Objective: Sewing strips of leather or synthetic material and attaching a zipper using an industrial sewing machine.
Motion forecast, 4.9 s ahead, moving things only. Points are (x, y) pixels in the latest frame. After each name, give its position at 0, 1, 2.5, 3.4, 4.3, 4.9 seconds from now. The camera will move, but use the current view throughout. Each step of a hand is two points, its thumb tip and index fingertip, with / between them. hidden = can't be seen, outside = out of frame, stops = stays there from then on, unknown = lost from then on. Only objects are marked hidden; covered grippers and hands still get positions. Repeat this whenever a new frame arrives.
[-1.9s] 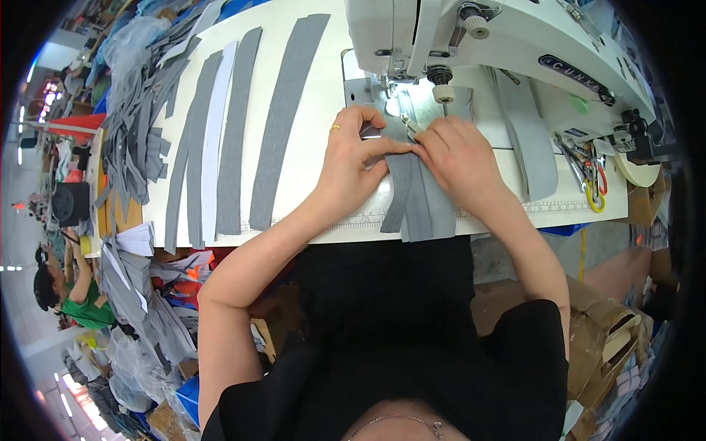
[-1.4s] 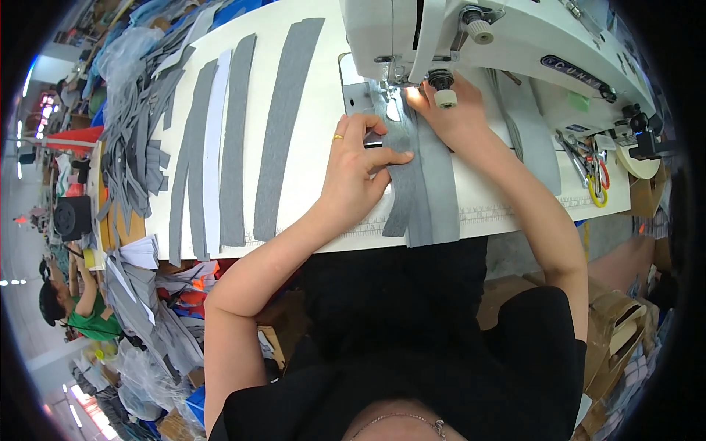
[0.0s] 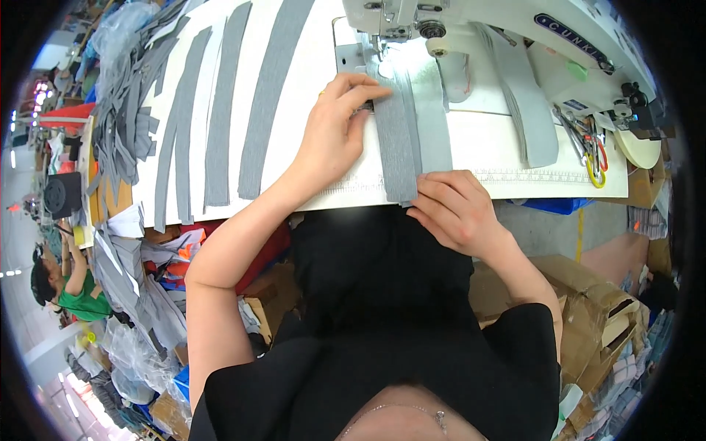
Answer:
gray zipper panel with sewn strips: (414, 110) (406, 102) (394, 77) (394, 74) (397, 57) (365, 14)
left hand: (369, 113)/(384, 98) (367, 113)/(380, 88) (372, 106)/(372, 82) (379, 110)/(384, 93) (385, 114)/(377, 87) (359, 84)/(360, 65)
right hand: (419, 213)/(417, 197) (411, 207)/(412, 197) (419, 123)/(410, 104) (437, 132)/(413, 108) (427, 108)/(411, 89) (432, 106)/(415, 87)

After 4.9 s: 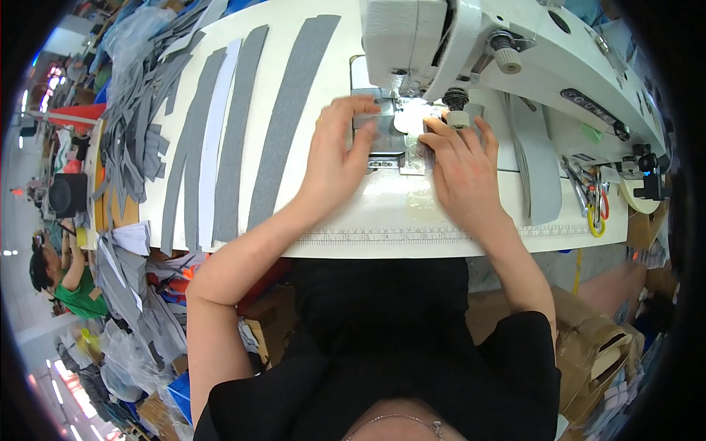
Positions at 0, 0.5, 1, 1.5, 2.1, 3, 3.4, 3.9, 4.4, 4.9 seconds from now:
gray zipper panel with sewn strips: (385, 57) (363, 23) (347, 46) (345, 40) outside hidden hidden hidden hidden hidden
wide light gray fabric strip: (538, 160) (538, 160) (538, 160) (538, 160) (538, 160) (477, 207) (463, 208) (451, 194) (456, 197) (457, 202)
left hand: (372, 132)/(375, 113) (352, 85)/(373, 69) (332, 129)/(348, 112) (347, 83)/(351, 61) (343, 19)/outside (504, 174)/(500, 169) (457, 221)/(465, 180) (365, 135)/(365, 129) (181, 123)/(181, 124) (151, 124)/(161, 118)
right hand: (443, 158)/(428, 139) (444, 160)/(431, 142) (453, 158)/(440, 141) (451, 160)/(441, 142) (550, 178)/(552, 163) (455, 297)/(459, 289) (518, 147)/(502, 142) (462, 146)/(465, 140) (466, 145)/(467, 142) (469, 148)/(472, 146)

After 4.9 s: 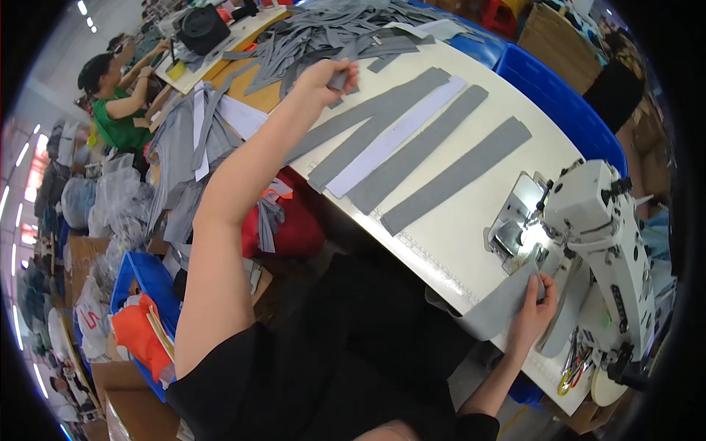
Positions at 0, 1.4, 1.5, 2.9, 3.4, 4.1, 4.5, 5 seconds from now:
wide light gray fabric strip: (499, 306) (492, 301) (498, 309) (538, 356) (535, 348) (501, 307) (504, 299) (504, 297)
gray zipper: (342, 68) (532, 243) (543, 268) (536, 359) (529, 345) (489, 295) (491, 286) (492, 285)
left hand: (345, 61)/(352, 64) (501, 191)/(501, 180) (504, 166)/(510, 153) (554, 314)/(558, 299) (541, 306)/(543, 296) (489, 282)/(494, 251) (493, 269)/(498, 244) (495, 270)/(501, 250)
right hand: (536, 278)/(536, 277) (520, 285)/(521, 283) (526, 291)/(527, 289) (574, 320)/(573, 314) (569, 315)/(573, 308) (512, 262)/(515, 269) (524, 233)/(528, 236) (524, 230)/(530, 238)

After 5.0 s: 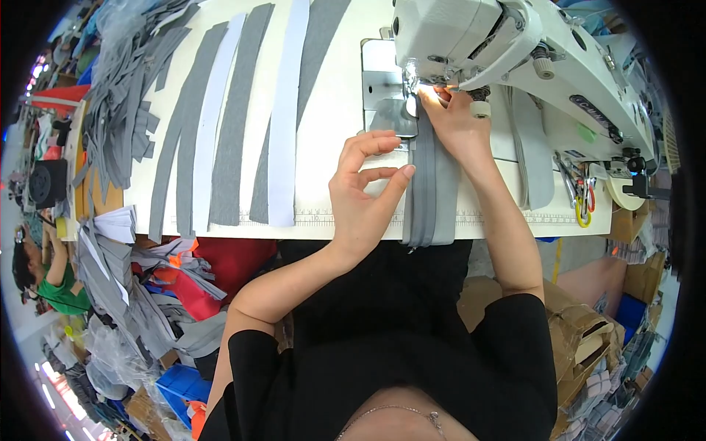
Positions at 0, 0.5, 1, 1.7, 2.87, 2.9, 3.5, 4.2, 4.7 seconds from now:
wide light gray fabric strip: (446, 185) (450, 184) (467, 199) (467, 199) (467, 199) (467, 199) (462, 135) (453, 110) (449, 102)
gray zipper: (422, 182) (426, 180) (434, 187) (434, 187) (434, 187) (434, 187) (435, 137) (431, 121) (432, 210)
gray strip with white backing: (285, 112) (291, 108) (269, 115) (387, 227) (416, 225) (417, 224) (409, 196) (411, 184) (414, 181)
left hand: (408, 170)/(398, 144) (314, 104)/(288, 86) (270, 83)/(275, 76) (372, 124)/(384, 130) (414, 136)/(415, 134) (410, 128)/(411, 128) (389, 134)/(395, 123) (388, 138)/(401, 122) (391, 153)/(405, 121)
right hand: (422, 96)/(436, 98) (434, 97)/(456, 96) (380, 170)/(403, 131) (429, 269)/(434, 261) (418, 183)/(421, 179) (418, 185)/(421, 181) (423, 152)/(429, 151) (411, 134)/(423, 136) (417, 131)/(430, 136)

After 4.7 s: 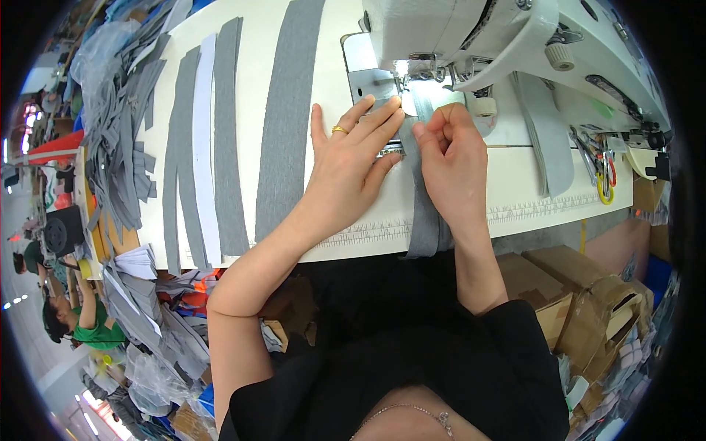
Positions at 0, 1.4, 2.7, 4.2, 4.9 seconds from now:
wide light gray fabric strip: (443, 101) (451, 216) (444, 216) (430, 152) (430, 152)
gray zipper: (440, 226) (447, 205) (447, 199) (431, 197) (432, 275)
gray strip with white backing: (420, 187) (415, 178) (408, 173) (411, 195) (413, 236)
left hand: (394, 157)/(402, 120) (387, 102)/(371, 86) (382, 88)/(373, 77) (404, 224)/(399, 231) (429, 261)/(427, 255)
right hand: (418, 128)/(432, 132) (433, 162)/(413, 135) (436, 158)/(406, 122) (412, 264)/(431, 269) (419, 291)/(423, 286)

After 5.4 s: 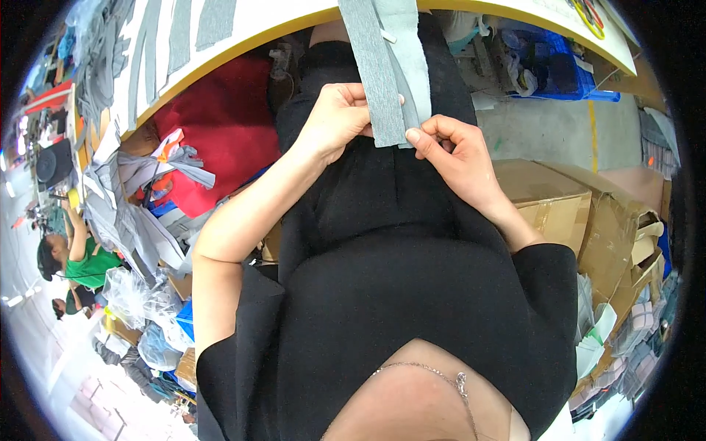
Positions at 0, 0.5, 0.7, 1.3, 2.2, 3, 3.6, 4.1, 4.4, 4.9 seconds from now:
wide light gray fabric strip: (408, 55) (414, 63) (419, 66) (420, 70) (407, 47) (402, 32) (403, 37) (404, 32) stops
gray zipper: (400, 83) (403, 82) (403, 83) (400, 81) (372, 25) (367, 8) (371, 15) (368, 8) (366, 2) outside
gray strip with white backing: (375, 66) (375, 70) (374, 70) (374, 73) (262, 7) outside outside outside outside outside
left hand: (394, 105)/(398, 99) (394, 110)/(398, 106) (393, 111)/(399, 108) (399, 114)/(402, 115) (307, 14)/outside outside outside outside outside outside
right hand: (410, 136)/(416, 145) (413, 145)/(420, 153) (413, 147)/(419, 156) (419, 155)/(413, 137) (423, 162)/(413, 147) (413, 160)/(399, 149) (405, 159)/(393, 153) (400, 147)/(385, 139) (395, 140)/(381, 129) (392, 127)/(381, 114)

